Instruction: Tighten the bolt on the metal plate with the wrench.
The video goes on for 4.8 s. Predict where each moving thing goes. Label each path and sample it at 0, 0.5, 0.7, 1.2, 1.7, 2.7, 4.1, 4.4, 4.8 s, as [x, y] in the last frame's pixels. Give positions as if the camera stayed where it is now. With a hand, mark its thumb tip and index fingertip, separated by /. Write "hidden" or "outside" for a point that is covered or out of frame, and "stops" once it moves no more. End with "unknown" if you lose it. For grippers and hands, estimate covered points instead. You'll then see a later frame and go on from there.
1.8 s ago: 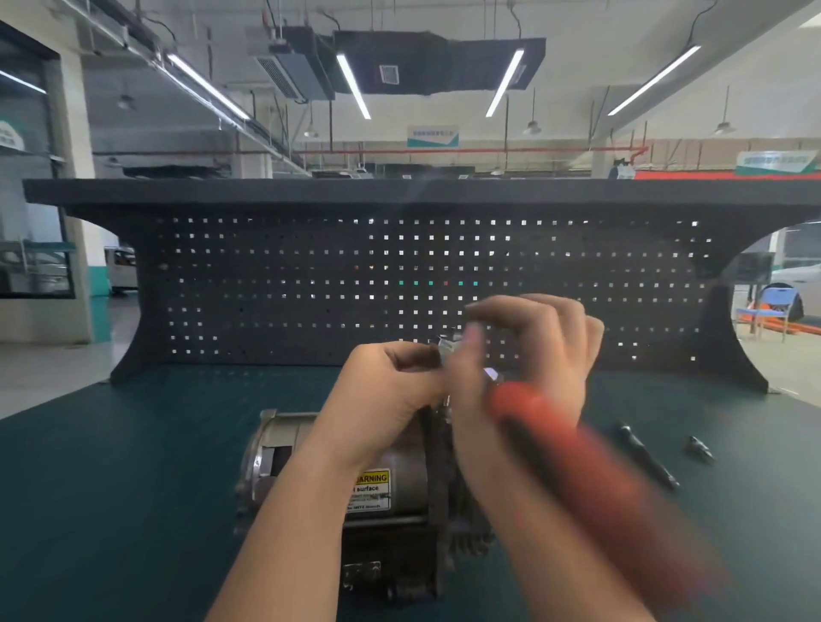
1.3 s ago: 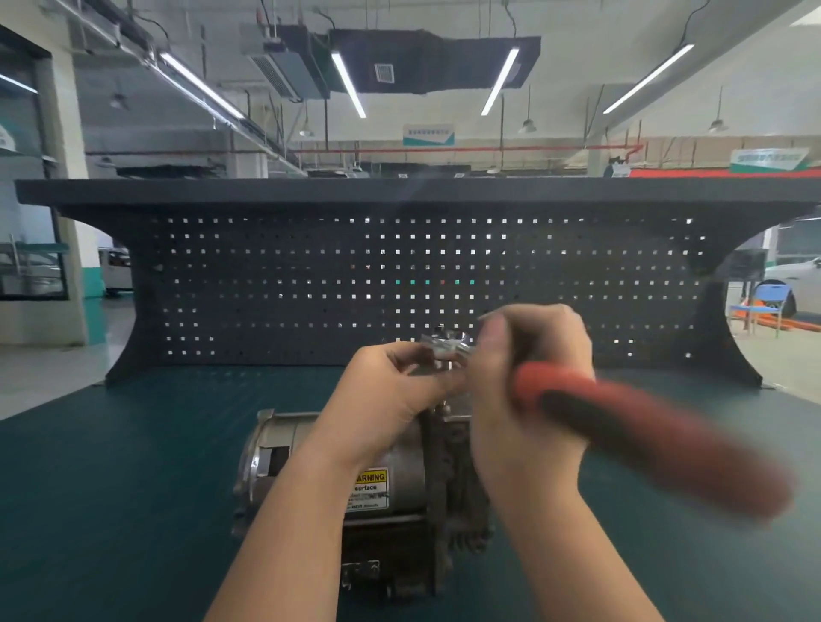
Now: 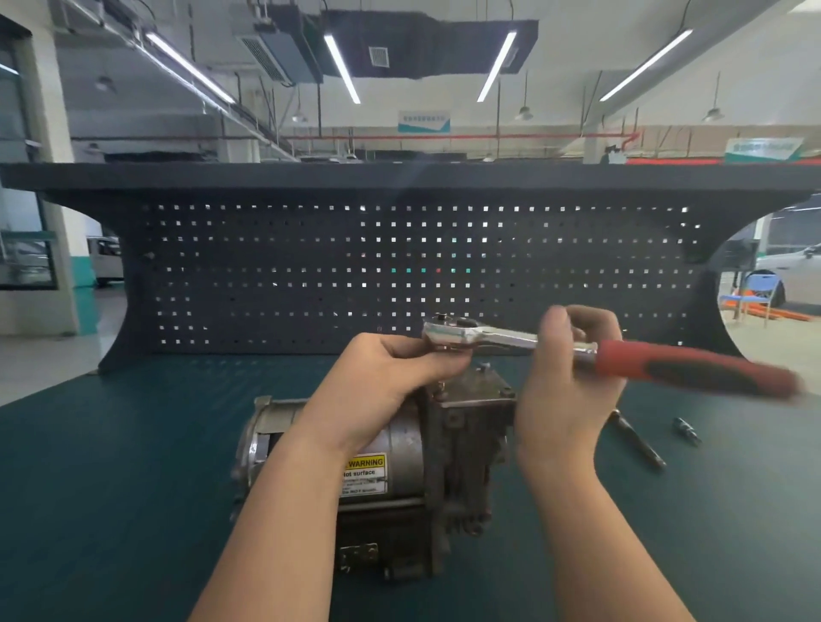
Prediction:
red-handled ratchet wrench: [605, 358] [597, 361] [583, 358] [605, 352] [600, 347] [550, 340] [570, 362] [585, 377] [553, 352]
metal compressor with bolted plate: [385, 475] [382, 472] [383, 470] [385, 472] [387, 473] [389, 472] [451, 467] [445, 476] [419, 460]
left hand: [472, 364]/[478, 351] [467, 360]/[475, 352] [477, 362]/[480, 356] [475, 359]/[479, 350] [473, 356]/[480, 354] [471, 353]/[482, 358] [484, 352]/[511, 399] [494, 357]/[493, 400] [458, 357]/[476, 409]
right hand: [551, 302]/[552, 311] [529, 305]/[519, 301] [531, 296]/[492, 298] [572, 292]/[539, 313] [574, 301]/[533, 314] [557, 303]/[525, 315] [575, 329]/[566, 357] [579, 355]/[587, 382] [559, 318]/[549, 340]

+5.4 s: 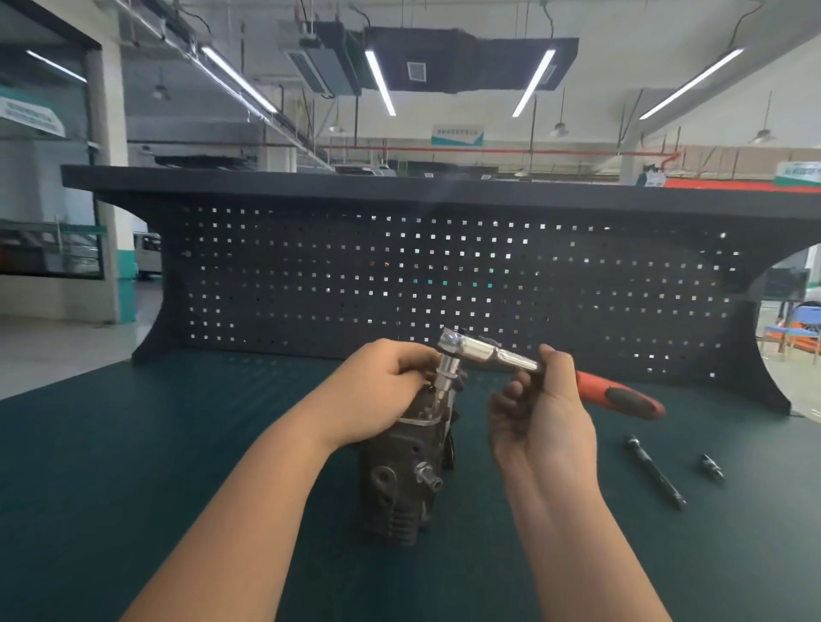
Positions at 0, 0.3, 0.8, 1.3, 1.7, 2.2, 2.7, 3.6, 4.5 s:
red-handled ratchet wrench: [545, 371] [549, 368] [575, 364] [565, 357] [584, 362] [551, 360] [476, 438] [581, 364] [559, 409]
left hand: [423, 368]/[467, 378] [423, 368]/[456, 393] [441, 383]/[462, 390] [439, 371]/[459, 387] [433, 376]/[453, 391] [456, 402]/[470, 395] [431, 341]/[434, 381] [461, 380]/[459, 388] [467, 380]/[470, 379]
right hand: [531, 343]/[534, 359] [542, 336]/[538, 354] [558, 314]/[547, 345] [536, 320]/[529, 345] [550, 323]/[522, 358] [541, 338]/[545, 358] [428, 343]/[445, 387] [529, 325]/[523, 326] [497, 330]/[498, 385]

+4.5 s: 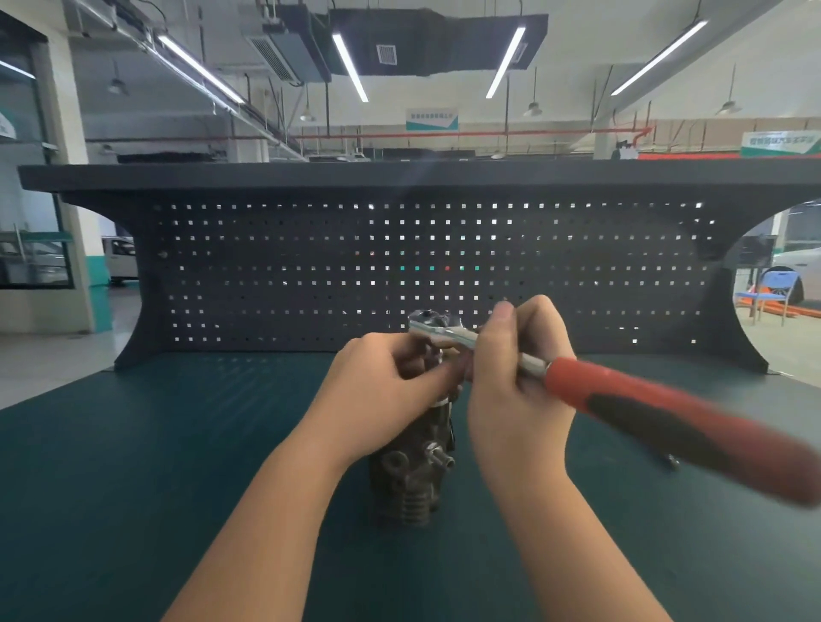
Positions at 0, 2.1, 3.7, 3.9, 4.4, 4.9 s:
red-handled ratchet wrench: [567, 380] [518, 394] [531, 391] [594, 356] [590, 339] [584, 344]
left hand: [471, 359]/[473, 359] [449, 355]/[453, 372] [450, 353]/[459, 376] [469, 365]/[468, 367] [454, 356]/[463, 369] [458, 359]/[467, 365]
right hand: [501, 306]/[504, 361] [450, 309]/[465, 358] [442, 321]/[431, 334] [539, 290]/[536, 257] [566, 295]/[533, 280] [554, 312]/[539, 285]

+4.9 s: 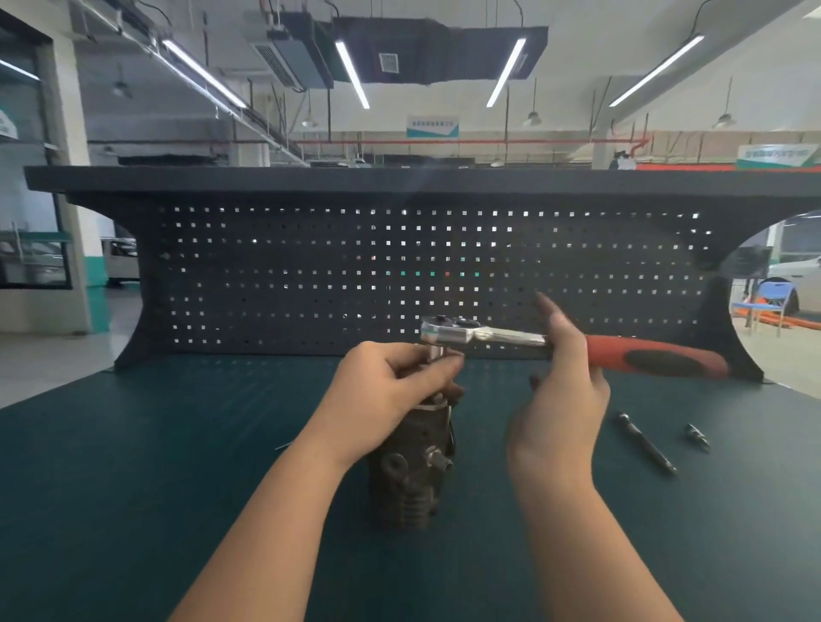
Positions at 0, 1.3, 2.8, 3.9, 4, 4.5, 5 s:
red-handled ratchet wrench: [584, 349] [379, 442] [445, 428] [504, 409] [586, 345] stops
metal compressor with bolted plate: [409, 455] [409, 480] [393, 466] [404, 456] stops
left hand: [461, 362]/[470, 368] [412, 379]/[393, 376] [446, 352]/[435, 392] [465, 362]/[465, 370] [457, 353]/[465, 362] [459, 361]/[465, 369] [455, 364]/[463, 377]
right hand: [555, 317]/[541, 291] [347, 354]/[349, 332] [401, 322]/[376, 306] [436, 327]/[443, 309] [562, 302]/[541, 297] [557, 304]/[558, 289] [554, 298]/[555, 291]

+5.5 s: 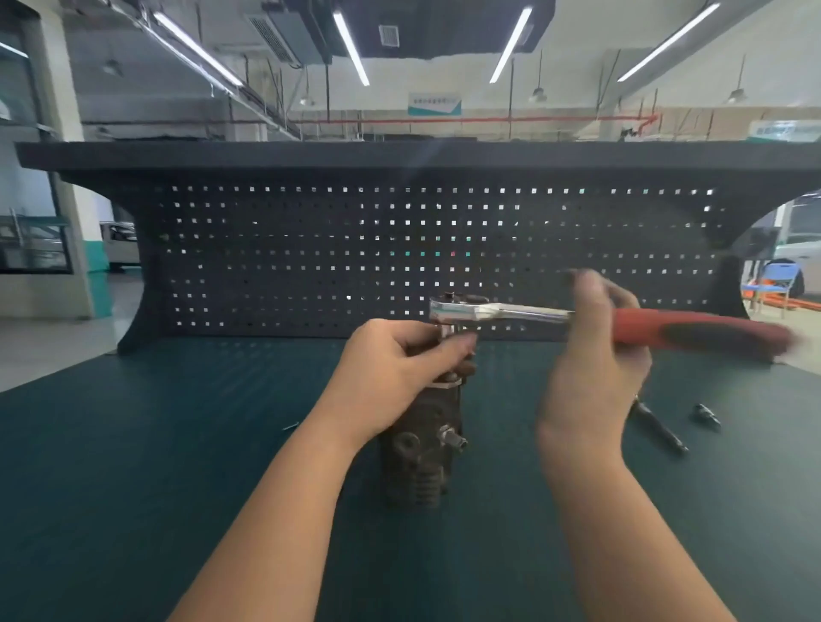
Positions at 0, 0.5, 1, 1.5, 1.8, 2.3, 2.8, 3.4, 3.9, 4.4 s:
red-handled ratchet wrench: [616, 324] [615, 332] [593, 322] [599, 314] [609, 313] [686, 323] [622, 326] [619, 330] [608, 328] [623, 334]
metal compressor with bolted plate: [421, 433] [422, 433] [421, 432] [424, 426] [448, 403] [444, 405] [497, 443] [504, 433] [495, 434] [498, 441]
left hand: [475, 337]/[481, 351] [472, 338]/[476, 359] [476, 340]/[481, 349] [478, 338]/[471, 321] [484, 391]/[414, 320] [457, 386]/[402, 320] [512, 452]/[500, 348] [509, 433]/[496, 333] [476, 322]/[516, 326] [526, 346]/[543, 334]
right hand: [587, 273]/[569, 268] [557, 280]/[542, 272] [582, 273]/[576, 272] [549, 273]/[493, 281] [564, 272]/[516, 298] [668, 277]/[634, 284] [621, 293]/[619, 316] [617, 292]/[598, 311] [599, 291]/[585, 312] [617, 295]/[600, 316]

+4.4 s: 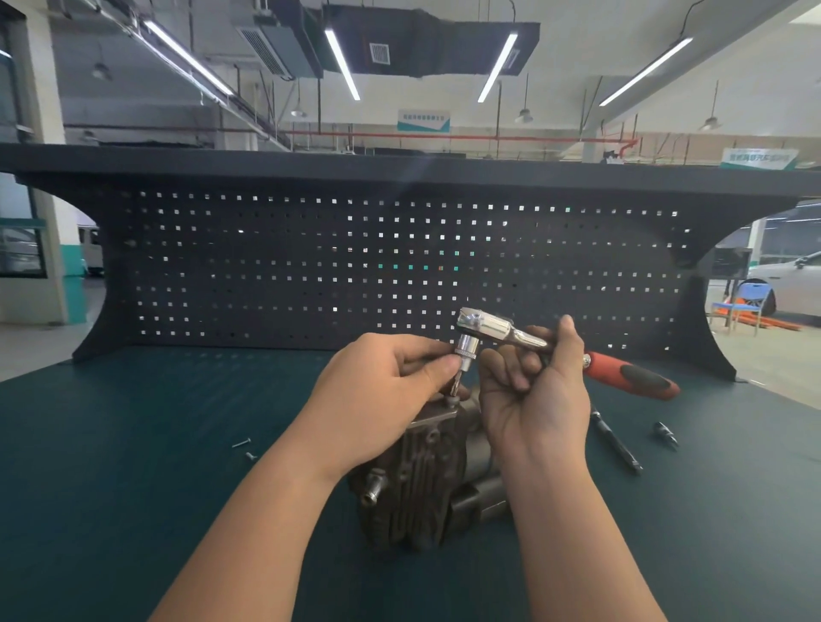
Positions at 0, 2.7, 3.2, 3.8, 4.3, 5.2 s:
red-handled ratchet wrench: [564, 354] [566, 376] [554, 379] [607, 358] [604, 375] [603, 371]
left hand: [462, 365]/[481, 352] [455, 339]/[459, 361] [456, 342]/[457, 359] [472, 353]/[473, 347] [482, 372]/[471, 361] [474, 357]/[459, 358]
right hand: [561, 314]/[541, 335] [514, 276]/[546, 253] [495, 290]/[534, 261] [587, 297]/[636, 266] [555, 323]/[627, 285] [592, 320]/[580, 310]

